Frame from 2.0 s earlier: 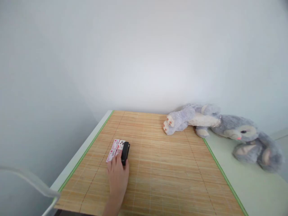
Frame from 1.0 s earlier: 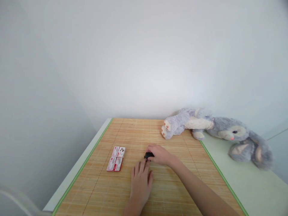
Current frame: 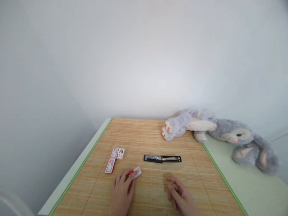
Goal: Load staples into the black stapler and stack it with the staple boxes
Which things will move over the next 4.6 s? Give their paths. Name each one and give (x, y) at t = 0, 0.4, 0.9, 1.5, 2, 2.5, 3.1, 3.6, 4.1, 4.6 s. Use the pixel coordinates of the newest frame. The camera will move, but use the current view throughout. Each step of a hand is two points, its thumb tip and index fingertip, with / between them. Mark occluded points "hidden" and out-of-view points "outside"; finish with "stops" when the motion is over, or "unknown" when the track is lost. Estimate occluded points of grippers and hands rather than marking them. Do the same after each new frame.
white and red sliding staple box: (135, 173) (161, 180) (159, 177) (160, 177) (165, 177) (165, 177) (164, 178) (163, 178) (160, 179) (161, 179)
left hand: (133, 180)/(137, 170) (157, 187)/(157, 170) (151, 182)/(151, 173) (152, 183)/(151, 174) (154, 183)/(154, 175) (153, 181)/(154, 175) (154, 181)/(154, 174) (154, 182)/(155, 175) (156, 185)/(158, 174) (156, 185)/(160, 172)
right hand: (170, 183)/(166, 181) (169, 179)/(170, 180) (164, 178)/(161, 174) (168, 174)/(166, 175) (176, 184)/(172, 173) (174, 182)/(171, 181) (173, 184)/(170, 183) (171, 185)/(169, 185) (164, 185)/(160, 178) (165, 185)/(161, 179)

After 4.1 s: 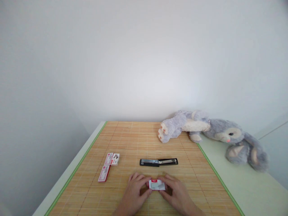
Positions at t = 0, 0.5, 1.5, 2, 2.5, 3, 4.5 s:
black stapler: (159, 162) (159, 162) (159, 162) (159, 162) (158, 163) (159, 162) (165, 163)
left hand: (153, 191)/(155, 180) (153, 191)/(156, 177) (145, 170)/(143, 162) (147, 169)/(147, 162) (147, 169)/(146, 162) (147, 169)/(146, 162) (148, 197)/(165, 182)
right hand: (161, 190)/(157, 183) (162, 191)/(158, 184) (154, 169)/(153, 168) (149, 165)/(147, 164) (161, 159)/(161, 160) (155, 166)/(152, 163) (165, 165)/(167, 165)

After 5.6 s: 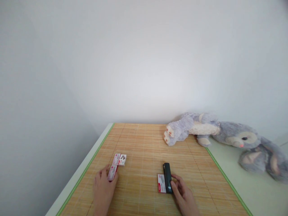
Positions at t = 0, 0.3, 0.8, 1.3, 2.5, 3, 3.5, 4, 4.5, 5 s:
black stapler: (167, 178) (167, 178) (167, 177) (168, 177) (168, 178) (168, 178) (168, 178) (199, 169) stops
red-bordered staple box: (112, 173) (141, 178) (162, 183) (162, 183) hidden hidden hidden hidden hidden hidden
red-bordered staple box: (116, 159) (116, 159) (116, 159) (116, 159) (162, 181) (162, 181) (162, 182) (194, 171) (196, 174) (196, 174)
small white box with black picture: (122, 160) (122, 160) (122, 160) (122, 160) (124, 159) (160, 167) (160, 167) (188, 161) stops
left hand: (117, 171)/(112, 164) (143, 178)/(140, 169) (166, 199)/(163, 176) (119, 162)/(120, 151) (124, 156)/(122, 153) (158, 162)/(159, 162) (162, 174)/(156, 164) (198, 176)/(185, 158) (190, 179)/(189, 161) (169, 183)/(169, 168)
right hand: (173, 183)/(171, 176) (172, 182)/(170, 176) (170, 184)/(168, 178) (174, 183)/(170, 176) (168, 196)/(172, 173) (165, 194)/(166, 168) (167, 193)/(166, 167) (202, 184)/(194, 168) (203, 185)/(196, 170) (208, 191)/(209, 180)

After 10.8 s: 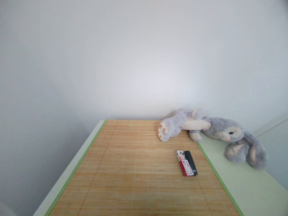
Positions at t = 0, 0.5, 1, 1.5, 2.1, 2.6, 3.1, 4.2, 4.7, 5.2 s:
black stapler: (191, 163) (191, 163) (191, 163) (191, 163) (191, 163) (152, 165) (167, 160) (168, 162) (152, 166) (162, 164)
white and red sliding staple box: (184, 170) (184, 170) (184, 170) (184, 170) (184, 170) (184, 170) (184, 170) (147, 171) (146, 181) (146, 181)
red-bordered staple box: (188, 167) (188, 167) (188, 167) (188, 167) (187, 168) (145, 171) (136, 164) (135, 152) stops
small white box with black picture: (181, 155) (181, 155) (181, 155) (181, 155) (181, 156) (147, 158) (151, 145) stops

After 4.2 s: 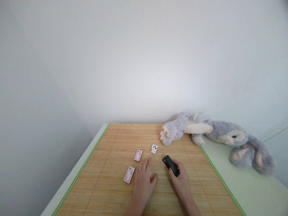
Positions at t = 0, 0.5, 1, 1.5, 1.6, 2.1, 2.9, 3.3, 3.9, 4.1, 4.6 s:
black stapler: (171, 166) (155, 170) (165, 167) stops
white and red sliding staple box: (150, 175) (149, 185) (149, 185) (152, 187) (157, 187) (158, 185) (152, 184) (152, 185) (151, 185) (152, 185) (156, 183)
silver strip of staples: hidden hidden hidden hidden hidden hidden (152, 169) (152, 183) (152, 184) (152, 184) hidden
left hand: (154, 175)/(152, 160) (152, 193)/(154, 176) (152, 189)/(153, 172) (151, 193)/(152, 184) (157, 193)/(158, 183) (150, 192)/(152, 184) (152, 192)/(150, 177) (151, 191)/(151, 183) (151, 190)/(151, 182) (151, 190)/(151, 182) (152, 190)/(152, 180)
right hand: (172, 169)/(172, 161) (154, 175)/(152, 167) (179, 166)/(176, 161) (164, 187)/(161, 190) (164, 186)/(162, 190) (165, 192)/(161, 183) (150, 168)/(150, 170) (155, 184)/(154, 186) (153, 186)/(151, 188) (155, 183)/(153, 185) (164, 190)/(161, 184)

